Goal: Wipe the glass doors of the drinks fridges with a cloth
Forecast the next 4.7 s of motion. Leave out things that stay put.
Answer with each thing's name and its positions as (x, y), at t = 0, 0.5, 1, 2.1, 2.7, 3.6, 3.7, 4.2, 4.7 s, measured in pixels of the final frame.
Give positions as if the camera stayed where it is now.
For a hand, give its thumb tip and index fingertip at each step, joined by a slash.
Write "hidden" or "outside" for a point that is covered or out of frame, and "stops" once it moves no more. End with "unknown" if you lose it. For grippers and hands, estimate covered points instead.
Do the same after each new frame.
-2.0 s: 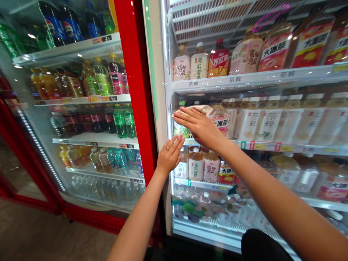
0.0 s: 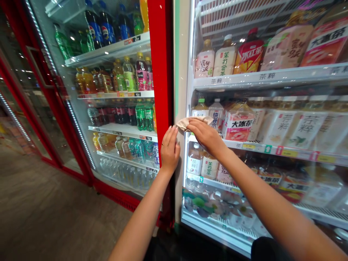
beige cleaning cloth: (192, 123) (189, 133) (187, 134) (187, 134) (183, 135) (187, 133) (188, 133) (189, 129) (193, 131)
left hand: (174, 142)/(177, 128) (189, 142)/(183, 128) (180, 143)/(185, 129) (183, 143)/(195, 133) (186, 141)/(190, 132) (190, 140)/(195, 131) (189, 140)/(197, 132) (190, 139)/(198, 128) (194, 141)/(203, 130)
right hand: (192, 131)/(182, 127) (206, 153)/(199, 140) (203, 153)/(200, 141) (226, 159)/(224, 144) stops

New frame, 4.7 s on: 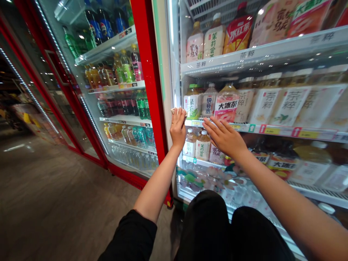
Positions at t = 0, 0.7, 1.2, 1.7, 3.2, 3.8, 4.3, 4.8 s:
beige cleaning cloth: (178, 113) (188, 114) (191, 114) (193, 114) (211, 116) (219, 115) (219, 111) (223, 116)
left hand: (181, 122)/(184, 110) (189, 124)/(195, 111) (194, 125)/(198, 113) (193, 124)/(201, 111) (212, 129)/(224, 117) (221, 128)/(231, 115) (222, 126)/(234, 113) (223, 129)/(236, 118)
right hand: (209, 138)/(203, 123) (222, 138)/(209, 129) (224, 138)/(213, 129) (235, 141)/(226, 128) (239, 143)/(231, 130) (238, 143)/(232, 130) (241, 142)/(234, 131) (262, 143)/(249, 135)

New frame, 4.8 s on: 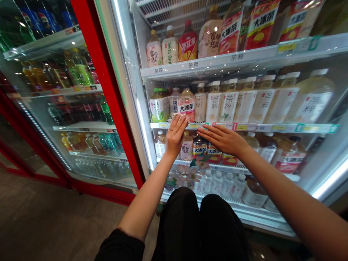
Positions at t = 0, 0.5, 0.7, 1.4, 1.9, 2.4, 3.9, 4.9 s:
beige cleaning cloth: (179, 118) (180, 119) (184, 119) (186, 122) (189, 120) (195, 118) (205, 120) (219, 122)
left hand: (182, 130)/(187, 120) (184, 130)/(190, 118) (187, 130)/(194, 119) (189, 132)/(196, 121) (191, 130)/(199, 119) (196, 130)/(208, 119) (206, 134)/(217, 124) (219, 134)/(234, 125)
right hand: (211, 139)/(199, 133) (210, 139)/(200, 133) (210, 139)/(200, 133) (210, 140)/(201, 134) (210, 140)/(202, 134) (215, 142)/(207, 136) (227, 147)/(231, 134) (231, 147)/(238, 133)

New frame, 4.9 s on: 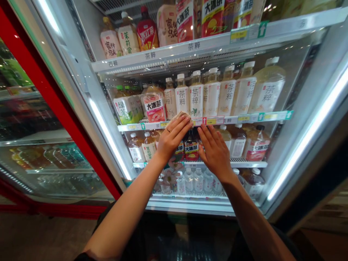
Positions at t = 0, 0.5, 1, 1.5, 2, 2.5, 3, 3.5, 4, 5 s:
beige cleaning cloth: (181, 118) (188, 114) (189, 112) (190, 112) (194, 115) (200, 119) (208, 116) (219, 114) (229, 110) (242, 109)
left hand: (184, 132)/(194, 121) (190, 130)/(203, 119) (189, 129)/(201, 117) (192, 129)/(204, 117) (194, 131)/(207, 120) (201, 134)/(214, 123) (208, 132)/(223, 120) (217, 131)/(234, 119) (225, 128)/(247, 114) (238, 128)/(260, 116)
right hand: (200, 144)/(201, 129) (202, 144)/(203, 130) (207, 144)/(207, 129) (210, 145)/(210, 130) (212, 144)/(213, 130) (220, 144)/(225, 129) (223, 145)/(228, 130) (230, 146)/(236, 131) (234, 145)/(243, 129) (244, 145)/(257, 128)

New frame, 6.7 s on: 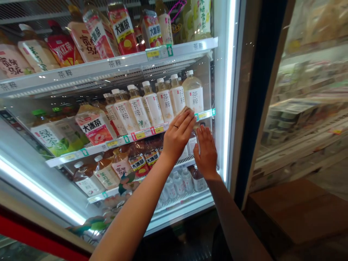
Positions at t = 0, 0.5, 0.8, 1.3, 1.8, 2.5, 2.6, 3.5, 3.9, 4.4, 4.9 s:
beige cleaning cloth: (188, 112) (190, 107) (201, 105) (204, 104) (209, 105) (220, 104) (218, 104) (229, 100) (234, 105) (238, 102) (235, 112)
left hand: (189, 128)/(201, 115) (191, 124)/(203, 110) (201, 123)/(213, 112) (205, 121)/(216, 109) (210, 120)/(219, 112) (221, 118)/(228, 113) (220, 118)/(227, 113) (229, 114)/(240, 108) (234, 117)/(242, 113) (243, 113)/(249, 109) (238, 122)/(243, 119)
right hand: (197, 144)/(200, 129) (201, 142)/(205, 126) (204, 142)/(209, 127) (205, 142)/(210, 127) (209, 142)/(215, 127) (213, 142)/(217, 126) (214, 142)/(219, 126) (224, 142)/(235, 126) (230, 142)/(241, 127) (236, 143)/(249, 128) (233, 144)/(245, 129)

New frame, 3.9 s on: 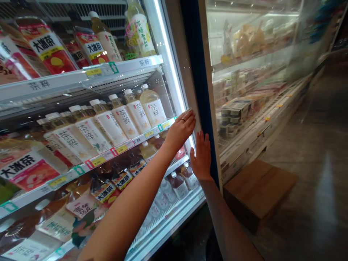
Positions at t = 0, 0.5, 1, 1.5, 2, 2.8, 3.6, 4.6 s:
beige cleaning cloth: (188, 113) (191, 110) (191, 119) (191, 121) (184, 126) (176, 132) (166, 135) (154, 143)
left hand: (191, 124)/(196, 119) (196, 120)/(201, 115) (195, 128)/(199, 124) (196, 129)/(199, 127) (188, 136)/(193, 132) (180, 143)/(185, 138) (170, 149)/(177, 142) (158, 158)/(165, 151)
right hand: (193, 147)/(198, 132) (198, 147)/(204, 132) (196, 148)/(201, 134) (201, 148)/(207, 133) (198, 149)/(202, 134) (186, 154)/(187, 139) (179, 158)/(179, 143) unknown

